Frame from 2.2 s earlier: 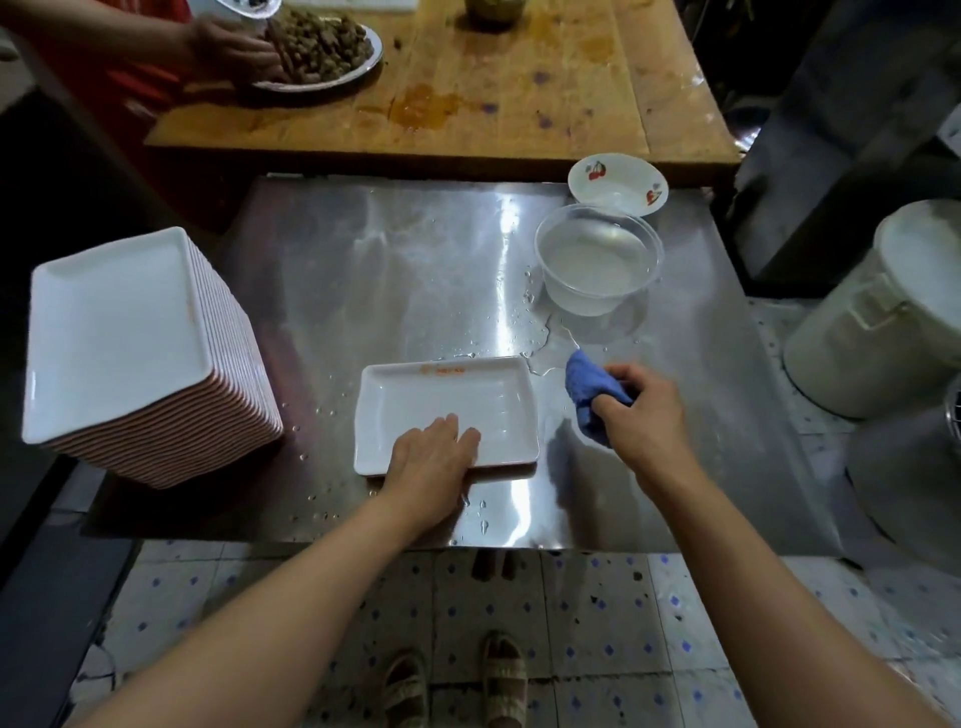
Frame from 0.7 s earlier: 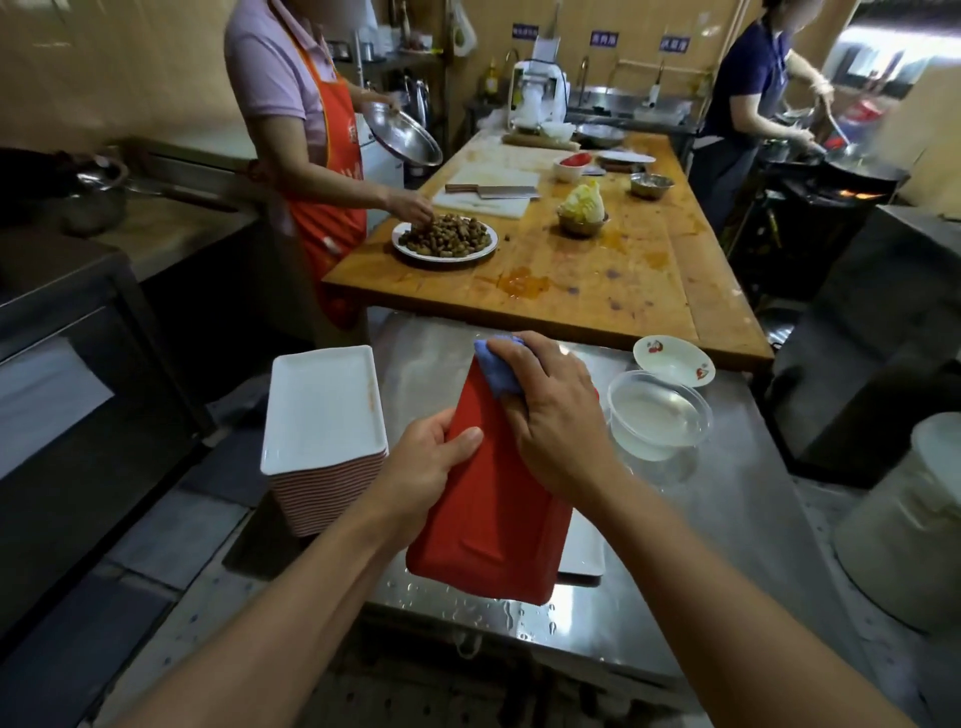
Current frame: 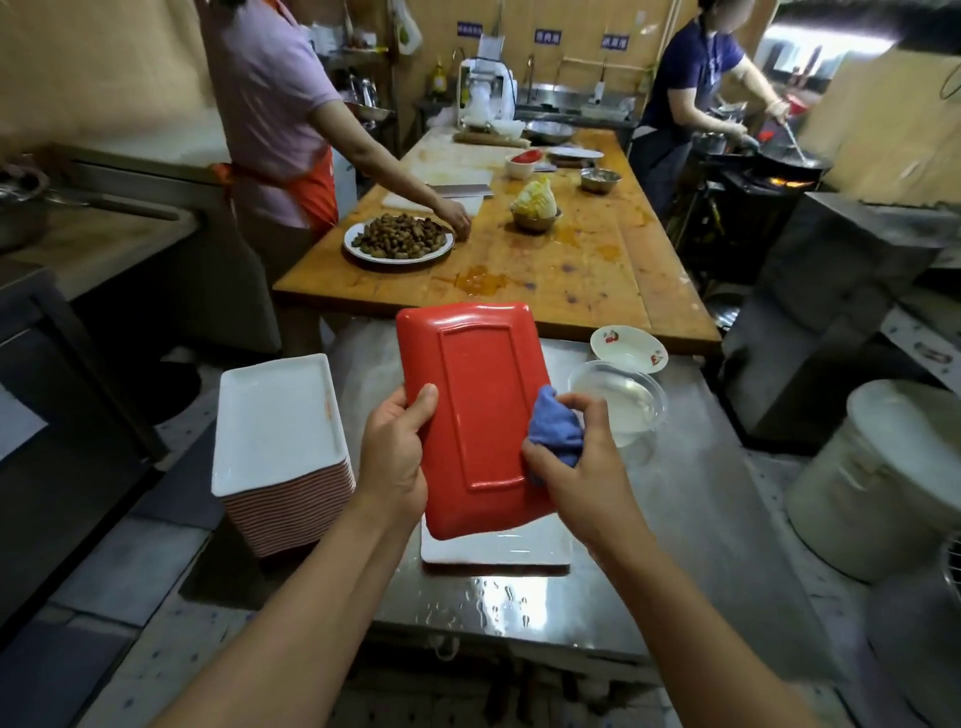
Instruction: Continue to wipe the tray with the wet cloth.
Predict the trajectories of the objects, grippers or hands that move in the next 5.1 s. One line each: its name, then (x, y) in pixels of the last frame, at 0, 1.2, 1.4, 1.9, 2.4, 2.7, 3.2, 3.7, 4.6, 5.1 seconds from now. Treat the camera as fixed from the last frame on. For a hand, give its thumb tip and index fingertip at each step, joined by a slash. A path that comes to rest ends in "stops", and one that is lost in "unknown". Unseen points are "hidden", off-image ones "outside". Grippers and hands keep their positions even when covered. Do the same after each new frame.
blue cloth: (554, 428) (511, 334) (512, 342) (591, 372) (597, 410) (499, 412) (478, 381) (440, 416) (448, 397) (451, 439)
red and white rectangular tray: (478, 417) (524, 429) (507, 429) (496, 399) (508, 392) (514, 390) (449, 407) (431, 396) (258, 350) (269, 424)
left hand: (437, 385)/(452, 373) (498, 410)/(506, 356) (481, 403)/(487, 354) (441, 379)/(445, 355) (458, 358)/(477, 369) (447, 359)/(498, 385) (386, 372)/(425, 385) (340, 378)/(383, 391) (226, 352)/(240, 355) (291, 461)/(296, 440)
right hand: (521, 438)/(548, 404) (490, 356)/(489, 307) (497, 358)/(492, 312) (583, 389)/(576, 338) (598, 435)/(584, 381) (482, 457)/(479, 396) (478, 391)/(472, 346) (425, 446)/(432, 391) (444, 389)/(465, 372) (443, 437)/(458, 417)

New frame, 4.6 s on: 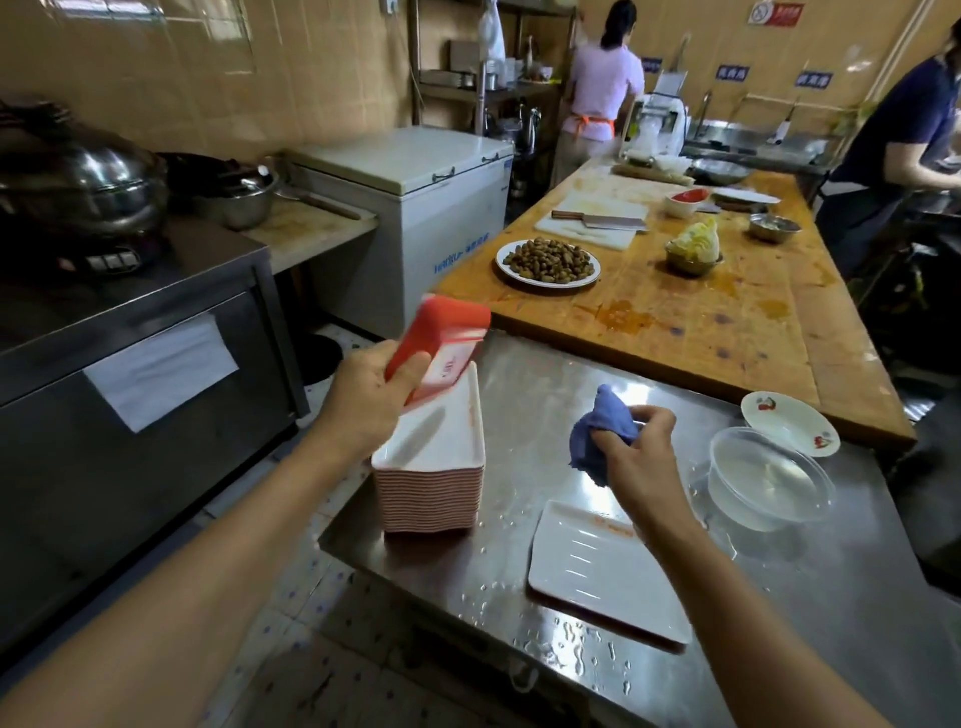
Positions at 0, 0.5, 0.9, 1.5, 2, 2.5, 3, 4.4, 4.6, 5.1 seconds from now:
blue cloth: (599, 434) (592, 476) (613, 495) (674, 562) (637, 595) (629, 533) (552, 529) (642, 555) (612, 546) (575, 584)
red and white rectangular tray: (438, 351) (423, 416) stops
left hand: (423, 350)/(429, 354) (439, 456)/(445, 438) (459, 468)/(455, 435) (544, 535)/(543, 496) (530, 555)/(529, 528) (530, 557)/(532, 533) (538, 560)/(533, 534) (535, 551)/(538, 532) stops
right hand: (597, 425)/(621, 412) (584, 472)/(602, 455) (608, 490)/(622, 476) (659, 559)/(678, 537) (643, 616)/(636, 602) (629, 547)/(635, 541) (562, 541)/(551, 526) (647, 568)/(643, 543) (620, 556)/(612, 528) (572, 613)/(559, 577)

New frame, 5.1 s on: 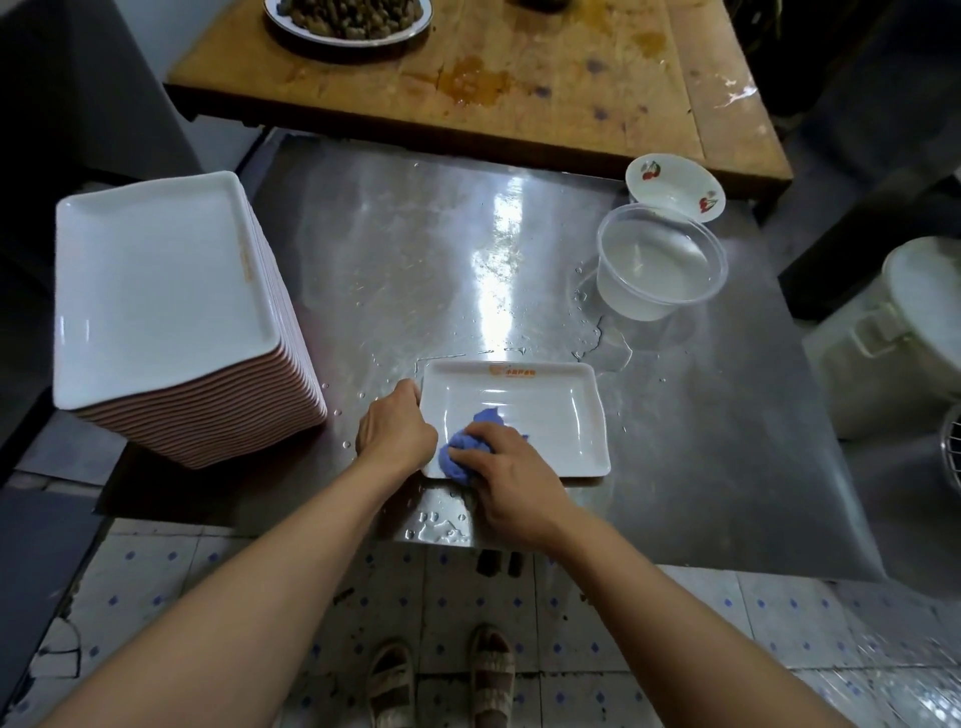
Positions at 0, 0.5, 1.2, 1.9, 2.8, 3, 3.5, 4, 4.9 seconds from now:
blue cloth: (467, 447) (588, 453) (681, 448) (702, 267) (747, 155) (713, 289) (859, 327) (822, 191) (868, 288)
red and white rectangular tray: (514, 419) (512, 419) (511, 418) (527, 355) (557, 311) (549, 269) (624, 325) (624, 333) (578, 247)
left hand: (412, 423)/(417, 405) (409, 424)/(420, 405) (506, 470)/(530, 449) (489, 313)/(516, 312) (467, 249)/(485, 252) (456, 207)/(470, 219) (505, 120)/(479, 127) (589, 299)/(594, 194) (480, 208)/(486, 190)
right hand: (469, 481)/(447, 445) (593, 469)/(575, 448) (680, 451)/(664, 421) (658, 261)/(654, 213) (636, 200)/(693, 100) (617, 308)/(658, 216) (752, 396)/(742, 280) (668, 263)/(660, 145) (736, 322)/(748, 213)

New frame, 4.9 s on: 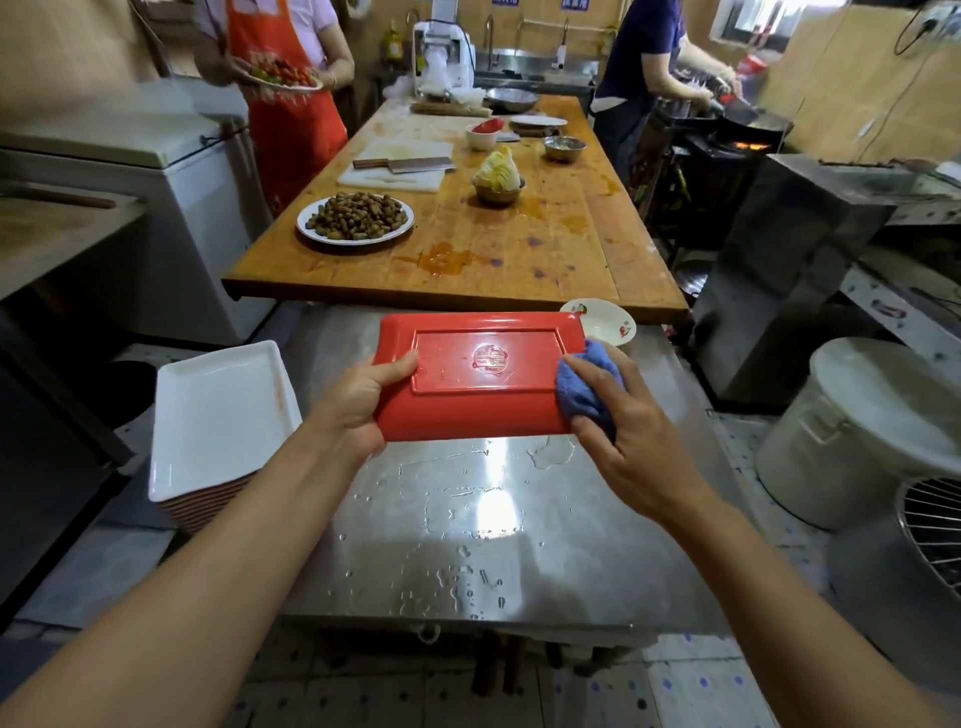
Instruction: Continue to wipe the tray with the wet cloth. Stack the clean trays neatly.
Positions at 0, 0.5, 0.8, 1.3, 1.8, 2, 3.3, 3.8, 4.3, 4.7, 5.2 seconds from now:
blue cloth: (586, 386) (447, 410) (416, 367) (521, 384) (564, 476) (560, 503) hidden (551, 503) stops
red and white rectangular tray: (480, 374) (489, 381) (475, 403) (436, 417) (424, 441) (421, 455) (217, 389) (216, 405) (230, 410) stops
stack of red and white trays: (228, 444) (228, 444) (228, 444) (228, 444) (228, 444) (228, 444) (228, 444) (228, 444) (228, 444) (228, 444) (209, 441)
left hand: (422, 357)/(424, 348) (407, 365)/(441, 366) (390, 381)/(413, 366) (352, 397)/(382, 387) (340, 423)/(368, 412) (351, 437)/(368, 424) (235, 426)/(229, 424) (218, 480)/(217, 468) (250, 462)/(246, 433) (154, 425)/(113, 408) (167, 421)/(208, 417)
right hand: (573, 410)/(565, 350) (435, 442)/(438, 388) (406, 385)/(406, 336) (512, 389)/(519, 355) (560, 489)/(565, 456) (561, 516)/(565, 483) (279, 351)/(284, 376) (283, 409)/(253, 400) (289, 413)/(286, 395) (270, 402)/(303, 390) (260, 401)/(252, 409)

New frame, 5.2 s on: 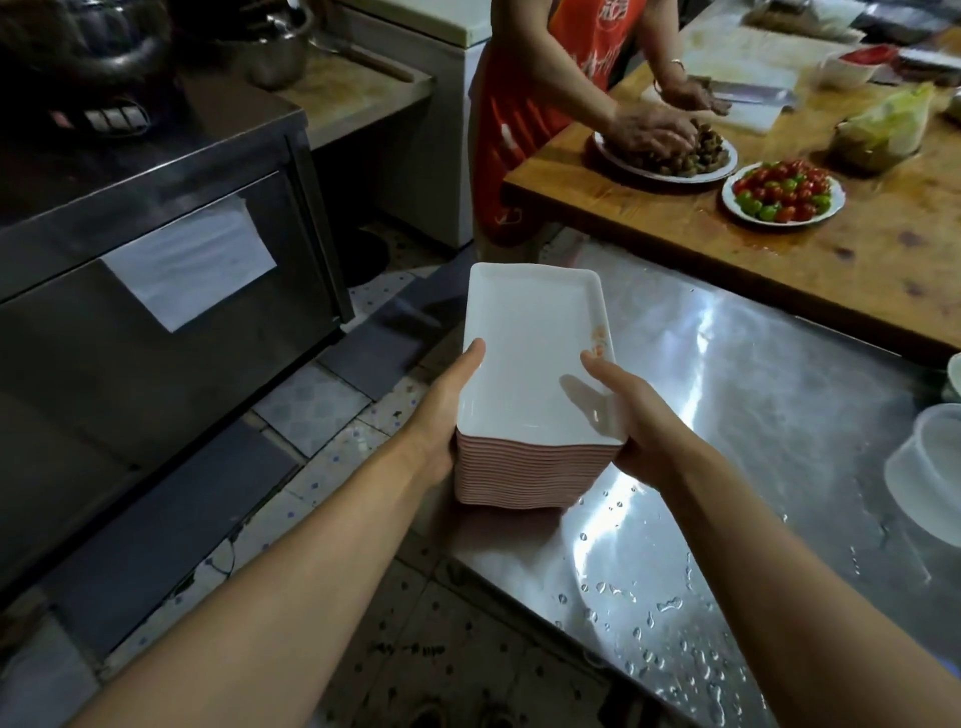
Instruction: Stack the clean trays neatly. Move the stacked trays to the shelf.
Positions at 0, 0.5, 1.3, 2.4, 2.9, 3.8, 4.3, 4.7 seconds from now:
red and white rectangular tray: (536, 354) (533, 359) (519, 370) (159, 140) (29, 29) outside outside outside
stack of red and white trays: (533, 392) (530, 397) (516, 394) (14, 86) outside outside outside outside
left hand: (479, 340)/(523, 354) (486, 350)/(518, 359) (479, 400)/(479, 368) (82, 199)/(81, 105) outside outside outside outside
right hand: (577, 354)/(555, 356) (573, 361)/(549, 359) (551, 416)/(542, 379) (196, 200)/(214, 93) (53, 80)/outside outside outside outside

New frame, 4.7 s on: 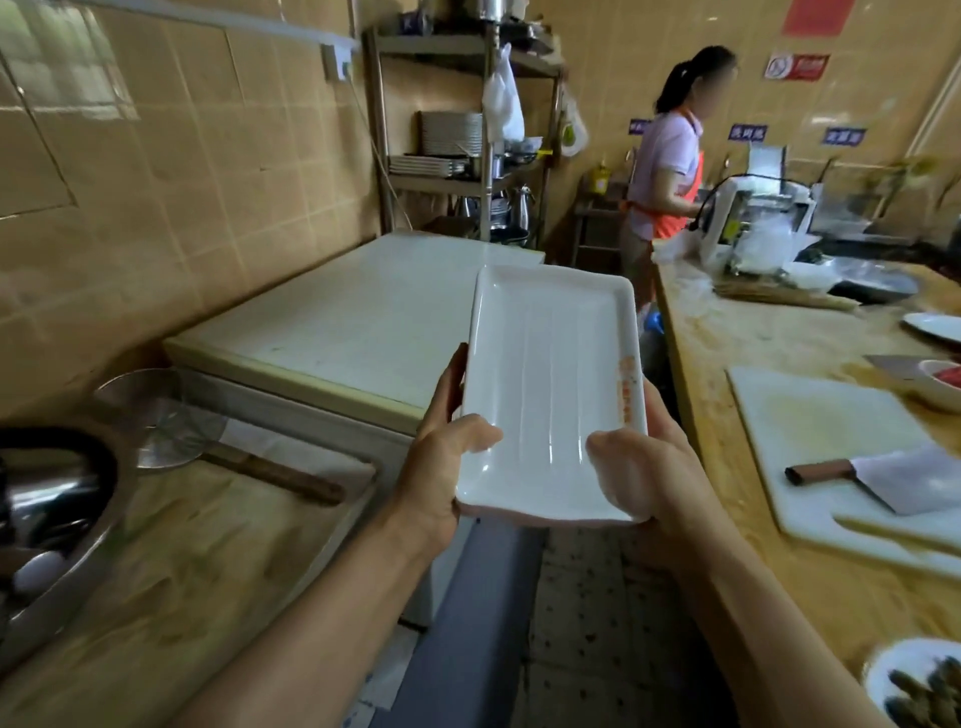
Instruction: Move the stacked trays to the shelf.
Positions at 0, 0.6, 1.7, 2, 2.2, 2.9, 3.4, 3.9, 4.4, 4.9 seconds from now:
red and white rectangular tray: (553, 393) (567, 257) (601, 189) (595, 176) (592, 167) (580, 149) (560, 146) (533, 135) (503, 124) (488, 128)
stack of red and white trays: (553, 399) (566, 261) (601, 191) (595, 178) (591, 168) (581, 151) (560, 148) (534, 138) (505, 130) (491, 136)
left hand: (501, 435)/(488, 348) (537, 272)/(535, 238) (587, 196)/(584, 180) (582, 183)/(581, 167) (579, 173)/(577, 158) (574, 155)/(567, 143) (557, 150)/(548, 138) (534, 140)/(526, 129) (507, 130)/(498, 126) (492, 132)/(483, 130)
right hand: (583, 447)/(595, 356) (581, 286)/(596, 249) (611, 203)/(618, 178) (603, 188)/(610, 166) (598, 177)/(605, 157) (589, 157)/(586, 142) (564, 155)/(564, 140) (539, 144)/(532, 132) (511, 130)/(501, 123) (496, 132)/(485, 127)

